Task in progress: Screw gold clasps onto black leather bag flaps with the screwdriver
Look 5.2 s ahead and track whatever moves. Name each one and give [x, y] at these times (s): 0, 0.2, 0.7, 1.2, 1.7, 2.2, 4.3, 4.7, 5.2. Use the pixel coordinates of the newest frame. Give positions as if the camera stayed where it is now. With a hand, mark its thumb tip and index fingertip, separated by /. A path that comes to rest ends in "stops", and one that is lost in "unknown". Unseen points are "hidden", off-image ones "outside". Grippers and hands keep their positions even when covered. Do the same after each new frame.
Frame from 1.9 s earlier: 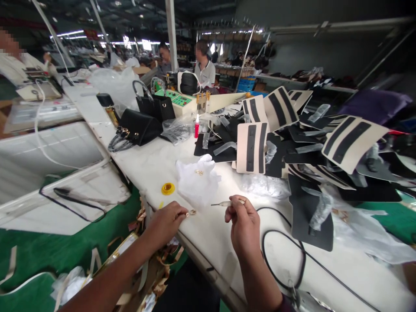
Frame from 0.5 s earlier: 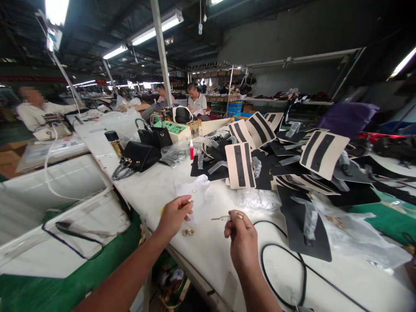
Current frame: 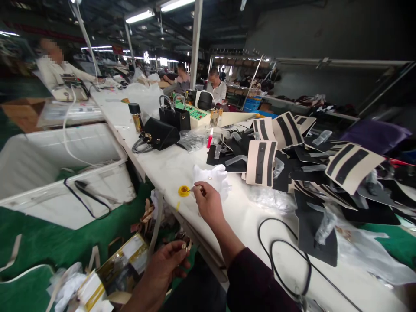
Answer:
small awl with pale handle: [194, 189] [189, 187] [190, 185] [198, 223] [202, 228] [212, 224] [249, 214] [251, 215] [240, 232]
gold clasp: [184, 246] [182, 246] [180, 243] [183, 229] [189, 233] [191, 229] [196, 205] stops
gold clasp: hidden hidden hidden [209, 179] [209, 179] [209, 179] hidden hidden [214, 235]
left hand: [188, 248]/[185, 246] [184, 247]/[185, 246] [182, 243]/[183, 245] [184, 231]/[183, 229] [189, 235]/[186, 231] [193, 233]/[191, 229] [222, 180]/[220, 175] [217, 179]/[215, 178] [215, 236]/[211, 239]
right hand: [195, 187]/[193, 186] [188, 186]/[186, 183] [192, 183]/[191, 183] [204, 216]/[201, 224] [207, 220]/[205, 228] [219, 215]/[214, 226] [258, 208]/[251, 214] [259, 209]/[254, 214] [249, 225]/[243, 227]

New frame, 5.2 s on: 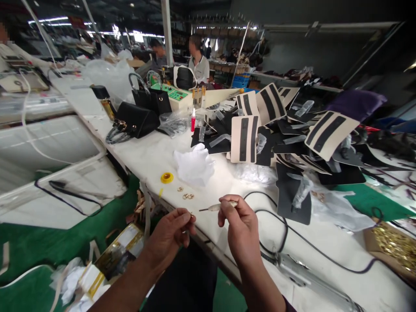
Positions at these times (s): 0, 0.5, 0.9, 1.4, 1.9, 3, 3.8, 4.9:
small awl with pale handle: [215, 207] [214, 218] [215, 218] [216, 219] [221, 219] [207, 184] [151, 169] [155, 167]
gold clasp: [191, 214] [194, 220] [195, 221] [197, 222] [200, 222] [188, 201] hidden [190, 204]
left hand: [191, 214]/[190, 218] [194, 224]/[194, 218] [197, 223]/[194, 220] [200, 224]/[196, 221] [202, 223]/[197, 220] [189, 203]/[193, 201] [186, 213]/[187, 214] unknown
right hand: [223, 199]/[220, 203] [221, 210]/[218, 213] [222, 212]/[219, 214] [223, 213]/[220, 215] [231, 211]/[228, 215] [212, 191]/[213, 186] [156, 167]/[154, 168] [307, 190]/[304, 191]

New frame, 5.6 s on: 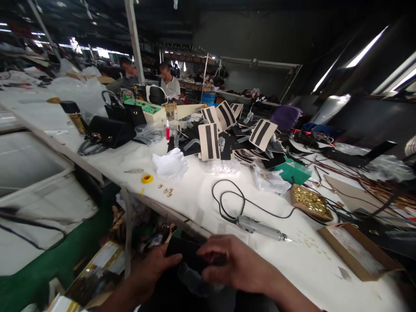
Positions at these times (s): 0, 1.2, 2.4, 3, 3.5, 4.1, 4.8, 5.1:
gold clasp: [170, 194] [175, 190] [267, 248] [268, 258] [271, 262] [268, 266] [257, 260] hidden
black leather flap with striped beige back: [188, 267] [172, 265] [237, 254] [246, 265] [249, 271] [246, 271] [238, 272] [247, 273]
left hand: [184, 255]/[190, 250] [163, 263]/[171, 247] [245, 250]/[238, 240] [256, 260]/[247, 251] [261, 269]/[258, 261] [251, 278]/[254, 263] [239, 295]/[246, 263] [236, 292]/[253, 266]
right hand: [203, 275]/[196, 260] [175, 193]/[176, 194] [266, 252]/[266, 248] [267, 262]/[266, 260] [273, 268]/[273, 265] [268, 278]/[264, 259] [250, 298]/[261, 253] [260, 276]/[253, 266]

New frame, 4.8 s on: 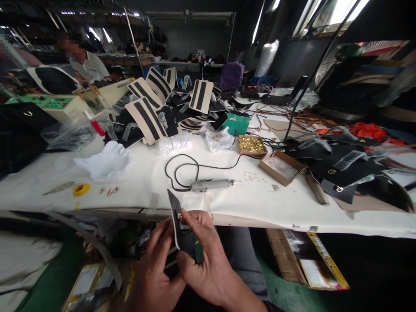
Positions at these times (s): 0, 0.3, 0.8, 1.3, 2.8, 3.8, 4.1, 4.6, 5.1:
black leather flap with striped beige back: [178, 232] [189, 229] [194, 243] [188, 256] [192, 247] [194, 238] [193, 244] [192, 249] [192, 249]
left hand: [181, 250]/[180, 222] [180, 248]/[186, 222] [191, 216]/[196, 206] [186, 218]/[191, 211] [193, 210]/[195, 205] stops
right hand: [181, 249]/[180, 209] [189, 227]/[183, 222] [196, 203]/[193, 211] [195, 211]/[190, 216] [199, 205]/[204, 207] [263, 183]/[261, 180] [260, 184]/[259, 185] [259, 183]/[260, 187] [237, 190]/[237, 193]

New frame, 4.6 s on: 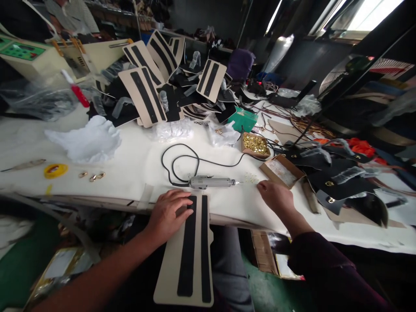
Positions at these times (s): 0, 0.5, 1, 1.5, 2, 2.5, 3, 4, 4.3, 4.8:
right hand: [259, 186]/[259, 189] [240, 193]/[239, 195] [193, 205]/[191, 208] [193, 205]/[191, 207] [193, 204]/[194, 206] [192, 204]/[194, 205] [210, 188]/[209, 179] [188, 181]/[194, 184] [184, 183]/[191, 186] [181, 184]/[190, 188]

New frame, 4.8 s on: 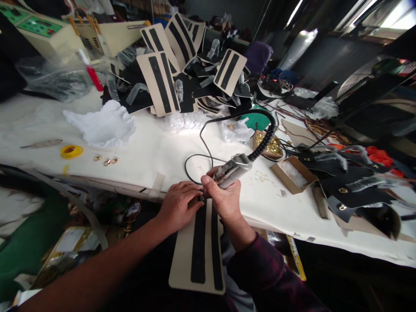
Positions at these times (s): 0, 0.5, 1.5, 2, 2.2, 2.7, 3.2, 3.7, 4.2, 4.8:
black leather flap with striped beige back: [198, 244] [196, 244] [198, 242] [201, 232] [200, 232] [203, 240] [221, 251] [231, 271] [192, 235] [182, 228]
silver corded electric screwdriver: [229, 173] [218, 174] [237, 156] [349, 47] [255, 136] [238, 174] stops
small gold screw: hidden hidden [203, 198] [204, 198] [203, 199] [204, 198] [209, 204] hidden hidden hidden
left hand: [201, 202]/[205, 194] [201, 200]/[204, 192] [202, 202]/[205, 195] [199, 201]/[205, 196] [200, 201]/[204, 196] [202, 201]/[205, 196] [204, 203]/[202, 198] [206, 231]/[208, 202] [205, 202]/[201, 202] [188, 196]/[187, 194]
right hand: [201, 176]/[207, 181] [189, 186]/[203, 188] [210, 172]/[210, 169] [328, 57]/[308, 73] [251, 141]/[253, 143] [238, 185]/[242, 173] [253, 281]/[237, 252] [248, 246]/[241, 254] [223, 201]/[218, 200] [199, 187]/[201, 192]

